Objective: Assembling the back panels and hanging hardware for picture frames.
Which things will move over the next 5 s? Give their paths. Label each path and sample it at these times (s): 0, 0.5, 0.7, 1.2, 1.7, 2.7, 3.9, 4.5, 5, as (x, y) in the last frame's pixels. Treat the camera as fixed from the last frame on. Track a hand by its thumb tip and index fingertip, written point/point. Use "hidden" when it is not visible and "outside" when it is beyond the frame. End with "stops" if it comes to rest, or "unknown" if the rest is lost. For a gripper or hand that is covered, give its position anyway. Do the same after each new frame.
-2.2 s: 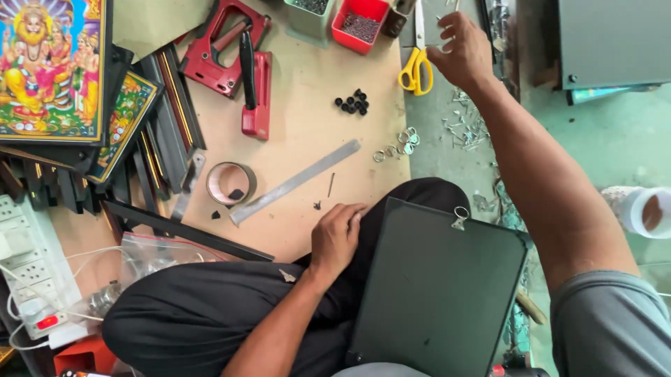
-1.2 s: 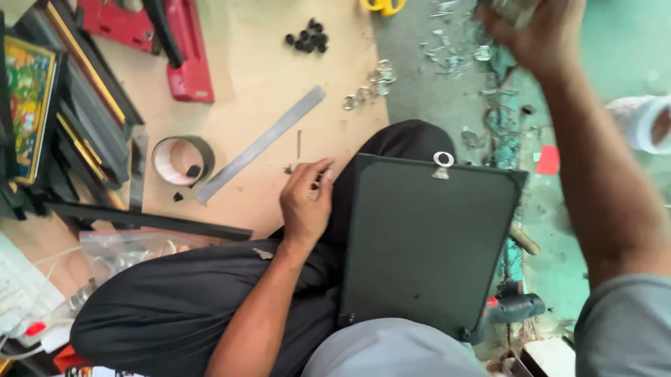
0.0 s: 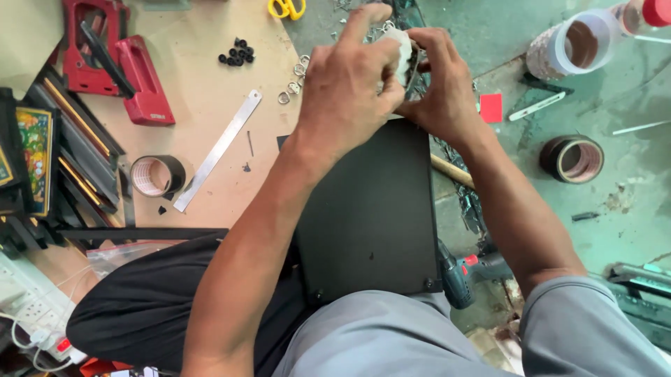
small dark cardboard box: (412, 65) (411, 53) (420, 46) (433, 53) (506, 84) (512, 110) (583, 113) stops
small clear plastic screw bag: (396, 54) (400, 35) (405, 32) (417, 39) (432, 54) (437, 60) (474, 80) (478, 74) (476, 66)
left hand: (389, 80)/(387, 71) (385, 32)/(373, 21) (389, 24)/(376, 25) (402, 32)/(390, 29) (421, 47)/(413, 42) (428, 54)/(420, 51) (470, 80)/(467, 69) (480, 80)/(483, 56) (476, 83)/(480, 64)
right hand: (386, 97)/(403, 36) (384, 83)/(410, 24) (385, 79)/(420, 25) (398, 89)/(435, 26) (502, 109)/(515, 72) (506, 141)/(523, 96) (482, 87)/(472, 80) (482, 80)/(474, 69) (476, 84)/(474, 62)

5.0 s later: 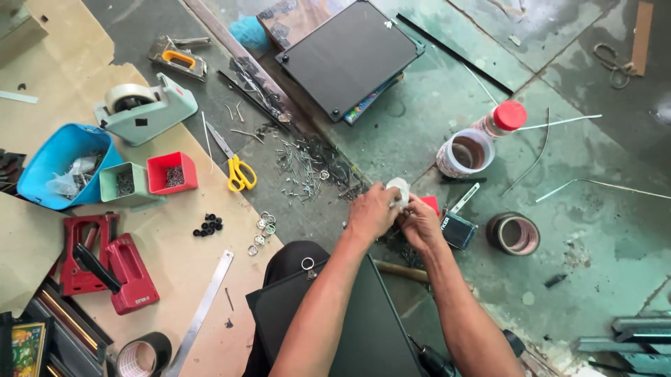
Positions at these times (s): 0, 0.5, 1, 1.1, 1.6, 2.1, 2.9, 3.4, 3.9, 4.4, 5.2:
small clear plastic screw bag: (397, 193) (399, 199) (400, 197) (398, 195) (412, 198) (416, 196) (414, 206) (422, 206) (423, 201) (422, 207) (423, 213)
left hand: (400, 207)/(397, 194) (397, 210)/(391, 199) (391, 209)/(389, 199) (390, 210)/(388, 200) (402, 210)/(399, 202) (409, 209)/(412, 205) (410, 214)/(399, 198) (410, 205)/(409, 199) (404, 203)/(405, 192) (401, 197)/(400, 192) (410, 204)/(407, 195)
right hand: (406, 203)/(398, 188) (406, 205)/(402, 201) (414, 214)/(413, 207) (419, 210)/(418, 204) (421, 196)/(412, 190) (419, 194)/(412, 192) (428, 196)/(415, 196) (429, 197)/(423, 195) (438, 195)/(433, 189) (440, 208)/(436, 202) (439, 211)/(436, 205)

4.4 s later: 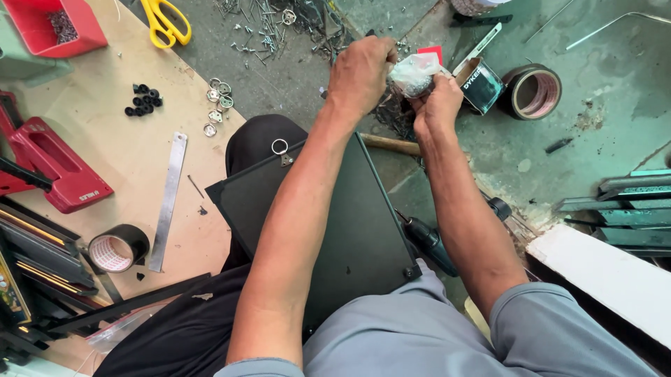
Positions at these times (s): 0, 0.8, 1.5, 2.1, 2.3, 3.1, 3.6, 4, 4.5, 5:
small dark cardboard box: (481, 86) (481, 86) (481, 86) (481, 86) (465, 96) (364, 103) (350, 128) stops
small clear plastic screw bag: (415, 75) (417, 85) (422, 87) (423, 77) (416, 72) (357, 34) (374, 51) (364, 55) (352, 57) (416, 43)
left hand: (389, 65)/(389, 58) (401, 76)/(398, 63) (399, 63)/(399, 54) (408, 62)/(401, 57) (409, 58)/(404, 53) (341, 28)/(337, 26) (357, 40)/(354, 35) (356, 42)/(351, 42) (330, 20)/(325, 23) (401, 8)/(398, 15)
right hand: (437, 73)/(431, 65) (436, 80)/(433, 71) (447, 89)/(446, 75) (454, 80)/(452, 74) (457, 87)/(473, 66) (353, 121)/(374, 60) (369, 96)/(372, 55) (365, 88)/(369, 62) (376, 98)/(369, 93) (440, 63)/(413, 30)

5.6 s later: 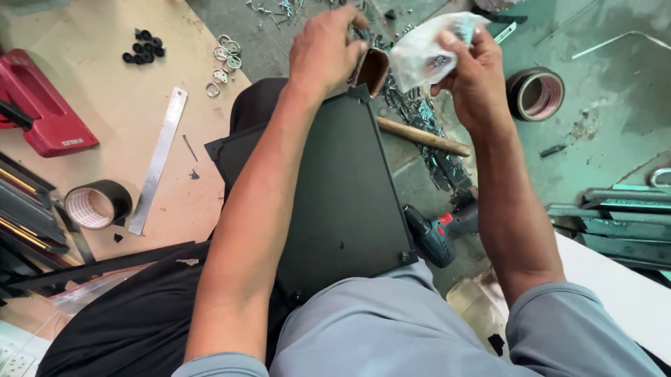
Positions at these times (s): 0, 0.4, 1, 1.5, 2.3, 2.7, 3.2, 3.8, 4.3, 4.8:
small dark cardboard box: (370, 69) (372, 77) (378, 81) (369, 68) (365, 61) (366, 71) (365, 55) (364, 84) stops
small clear plastic screw bag: (432, 49) (404, 61) (400, 56) (387, 69) (375, 72) (378, 85) (383, 64) (417, 55) (421, 51) (403, 53)
left hand: (366, 38)/(364, 17) (372, 62)/(373, 46) (373, 61)/(370, 48) (374, 64)/(374, 46) (371, 64)/(375, 48) (373, 66)/(377, 48) (371, 61)/(376, 40) (380, 60)/(377, 41) (381, 40)/(379, 34) (378, 58)/(377, 32)
right hand: (451, 35)/(446, 28) (408, 48)/(412, 44) (405, 48)/(418, 35) (393, 70)/(405, 56) (393, 88)/(397, 86) (393, 88)/(397, 89) (407, 83)/(413, 84) (452, 62)/(450, 65) (445, 69)/(450, 61) (434, 64)/(431, 61)

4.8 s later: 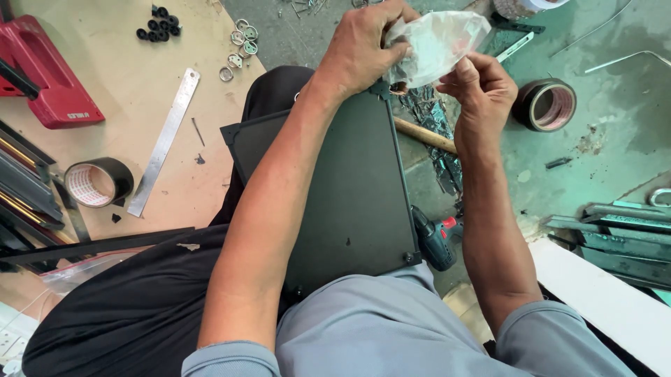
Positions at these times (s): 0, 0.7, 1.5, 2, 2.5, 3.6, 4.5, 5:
small clear plastic screw bag: (435, 46) (444, 29) (435, 30) (449, 30) (441, 35) (446, 25) (425, 51) (534, 41)
left hand: (409, 49)/(413, 21) (409, 44)/(407, 17) (399, 42)/outside (406, 65)/outside (393, 58)/(409, 19) (397, 36)/outside (402, 26)/(392, 26) (387, 11)/(378, 2)
right hand: (466, 61)/(462, 57) (469, 60)/(470, 58) (464, 73)/(466, 40) (479, 72)/(475, 36) (491, 57)/(487, 32) (479, 66)/(482, 42) (464, 49)/(459, 43) (589, 44)/(578, 40)

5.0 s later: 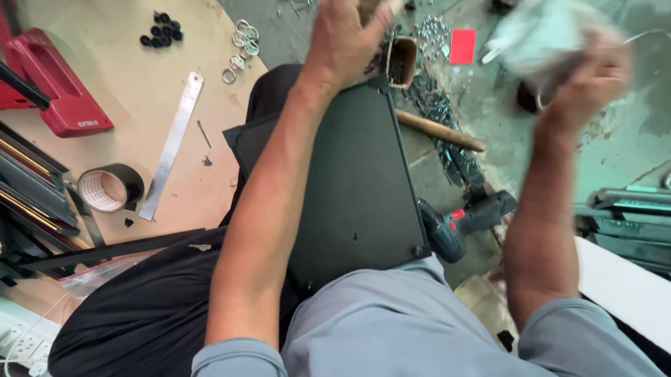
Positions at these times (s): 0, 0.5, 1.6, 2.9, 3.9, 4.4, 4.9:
small clear plastic screw bag: (545, 42) (600, 139) stops
wooden-handled hammer: (428, 127) (428, 127) (428, 127) (434, 151) (313, 154) (286, 168) (433, 160)
left hand: (395, 13)/(386, 5) (312, 221)/(318, 197) (194, 155)/(188, 153) (281, 146)/(271, 142) (278, 137)/(268, 138) (278, 135)/(270, 134) (210, 130)/(207, 129)
right hand: (603, 44)/(591, 40) (565, 75)/(580, 48) (491, 87)/(491, 88) (461, 147)/(456, 126) (396, 151)/(383, 131) (387, 151)/(382, 129) (450, 157)/(455, 143)

